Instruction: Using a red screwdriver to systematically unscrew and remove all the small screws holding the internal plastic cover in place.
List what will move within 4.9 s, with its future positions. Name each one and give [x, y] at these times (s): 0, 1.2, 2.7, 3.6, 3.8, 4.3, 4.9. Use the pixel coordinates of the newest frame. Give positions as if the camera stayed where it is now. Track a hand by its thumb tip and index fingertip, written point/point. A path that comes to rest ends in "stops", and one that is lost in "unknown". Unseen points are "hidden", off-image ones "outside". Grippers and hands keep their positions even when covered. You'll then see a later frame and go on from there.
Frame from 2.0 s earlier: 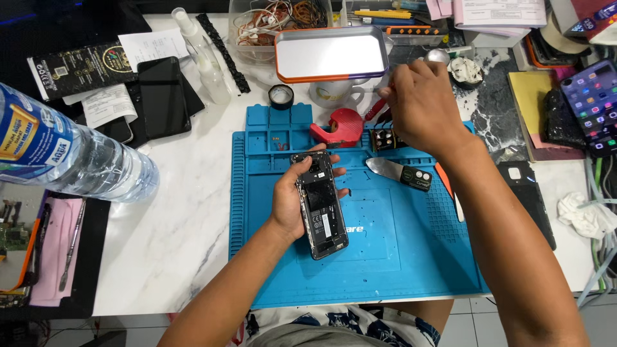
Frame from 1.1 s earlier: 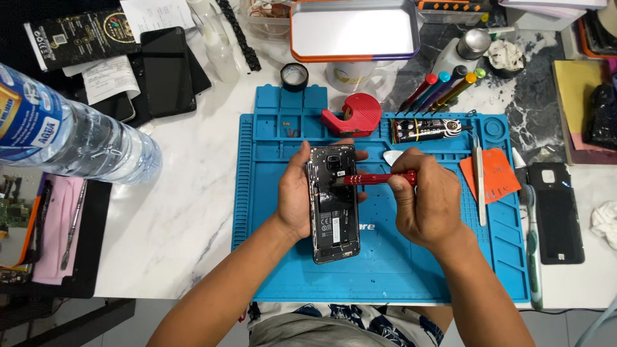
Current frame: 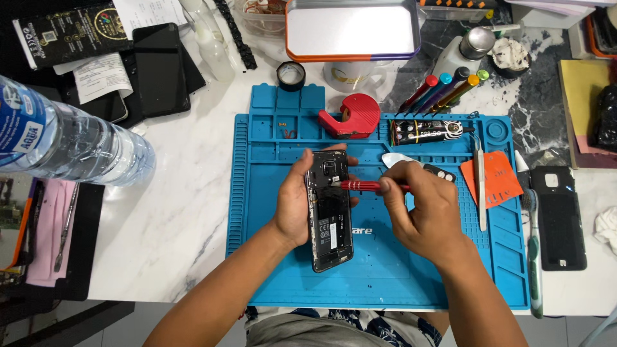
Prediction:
black smartphone with back cover removed: [330, 209] [335, 217] [337, 218] [336, 219] [336, 219] [332, 220] [333, 224]
red precision screwdriver: [374, 186] [385, 187] [389, 185] [388, 186] [389, 187] [401, 178] [407, 167]
left hand: [309, 150]/[348, 147] [323, 159]/[347, 149] [325, 161]/[345, 149] [325, 163]/[343, 150] [326, 163]/[346, 149] [322, 160]/[353, 157] [333, 178]/[356, 152]
right hand: [384, 179]/[384, 183] [375, 183]/[395, 181] [380, 184]/[394, 177] [378, 190]/[388, 180] [380, 187]/[395, 180] [382, 185]/[404, 163] [387, 169]/[407, 151]

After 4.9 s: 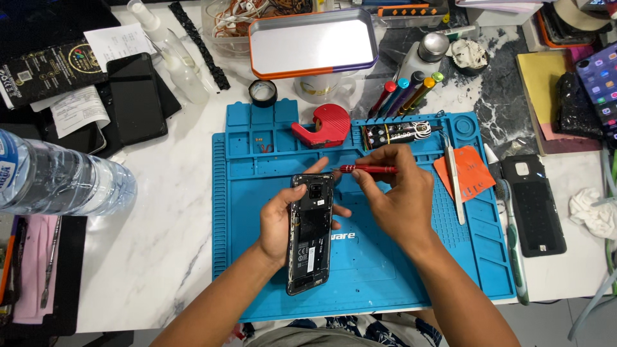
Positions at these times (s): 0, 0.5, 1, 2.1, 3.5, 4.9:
black smartphone with back cover removed: [310, 232] [309, 229] [281, 209] [304, 225] [313, 236] [315, 237]
red precision screwdriver: [374, 170] [373, 170] [403, 163] [359, 185] stops
left hand: [304, 188]/[327, 160] [298, 177]/[326, 157] [247, 156]/[300, 150] [286, 165]/[332, 162] [295, 171]/[336, 170] [295, 172]/[334, 168]
right hand: [356, 173]/[372, 155] [357, 171]/[370, 157] [391, 158]/[422, 147] [352, 188]/[375, 173] [348, 190]/[361, 178] [347, 192]/[360, 176]

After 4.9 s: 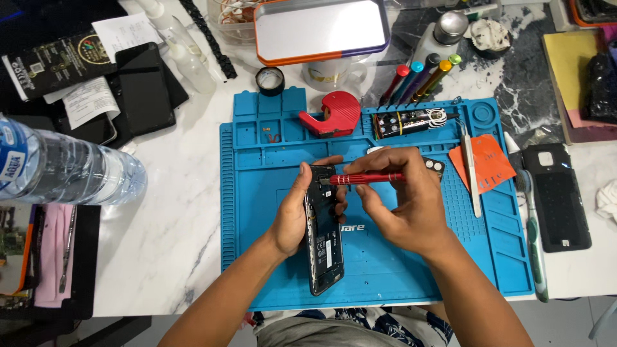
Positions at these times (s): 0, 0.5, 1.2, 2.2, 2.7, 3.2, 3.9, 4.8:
red precision screwdriver: [366, 178] [367, 177] [369, 179] [368, 177] [368, 175] [372, 173] [379, 159] [388, 156]
right hand: [356, 183]/[369, 166] [364, 174]/[379, 158] [361, 180]/[374, 170] [356, 180]/[378, 170] [353, 181]/[374, 161] [355, 181]/[381, 153] [366, 160]/[381, 139] [374, 156]/[393, 135]

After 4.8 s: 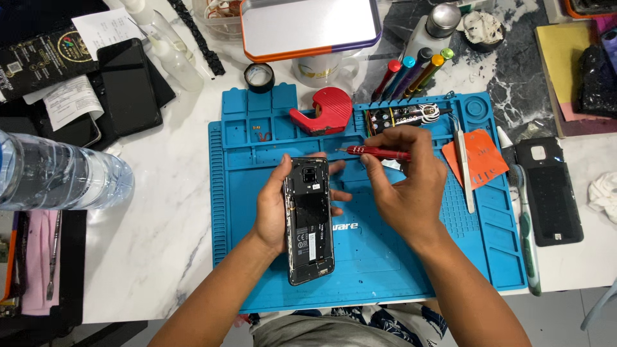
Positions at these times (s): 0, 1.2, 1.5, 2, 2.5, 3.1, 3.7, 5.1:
black smartphone with back cover removed: [309, 221] [311, 207] [312, 208] [313, 210] [318, 217] stops
red precision screwdriver: [380, 153] [383, 167] [367, 172] [372, 169] [370, 170] [373, 168] [369, 165] [369, 165]
left hand: [285, 156]/[329, 154] [282, 151]/[333, 154] [276, 152]/[337, 155] [277, 153]/[341, 155] [287, 164]/[337, 155] [300, 164]/[345, 162] [290, 160]/[337, 154] [294, 162]/[336, 154]
right hand: [366, 154]/[385, 132] [369, 170]/[405, 149] [357, 174]/[384, 154] [361, 170]/[385, 154] [360, 165]/[380, 159] [364, 171]/[374, 163] [362, 167]/[371, 161] [369, 163]/[368, 164]

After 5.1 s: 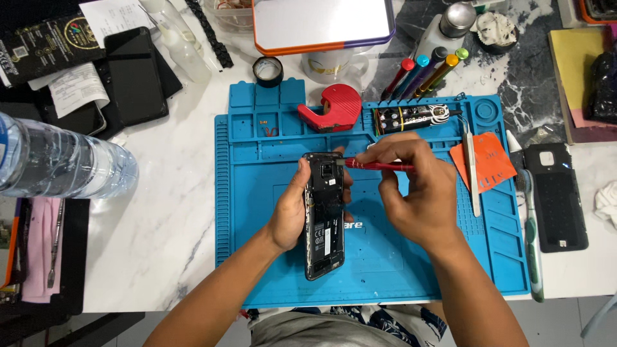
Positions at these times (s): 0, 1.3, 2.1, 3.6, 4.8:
black smartphone with back cover removed: [324, 215] [324, 215] [324, 215] [314, 200] [313, 203]
red precision screwdriver: [379, 165] [379, 163] [382, 159] [389, 153] [398, 164]
left hand: [303, 158]/[344, 152] [304, 158]/[344, 151] [303, 159]/[343, 152] [276, 142]/[336, 140] [283, 143]/[341, 151]
right hand: [379, 162]/[379, 164] [377, 164]/[386, 164] [371, 160]/[394, 144] [375, 152]/[392, 138] [383, 160]/[407, 148]

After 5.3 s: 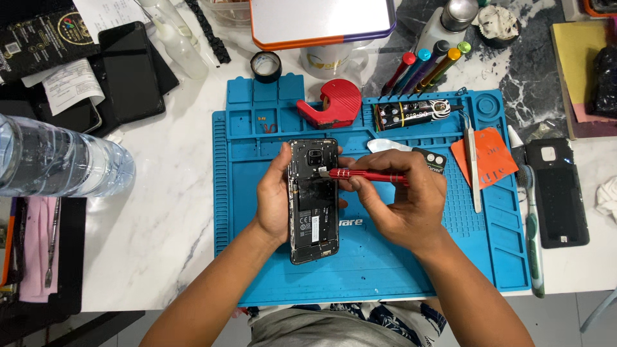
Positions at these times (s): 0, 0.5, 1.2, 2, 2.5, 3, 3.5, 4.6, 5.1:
black smartphone with back cover removed: [313, 200] [314, 201] [319, 207] [323, 213] [322, 211] stops
red precision screwdriver: [368, 175] [379, 166] [371, 166] [376, 166] [375, 159] [377, 157] [376, 161] stops
left hand: [284, 143]/[342, 148] [287, 145]/[343, 151] [291, 152]/[341, 157] [309, 159]/[345, 161] [303, 155]/[342, 158] [305, 155]/[341, 158] [304, 155]/[341, 158] [300, 152]/[340, 156] [300, 152]/[340, 156]
right hand: [352, 177]/[370, 162] [372, 166]/[389, 152] [356, 164]/[373, 156] [364, 160]/[379, 162] [355, 167]/[380, 147] [360, 160]/[386, 145] [373, 163]/[378, 154] [364, 161]/[384, 137] [368, 168]/[375, 148]

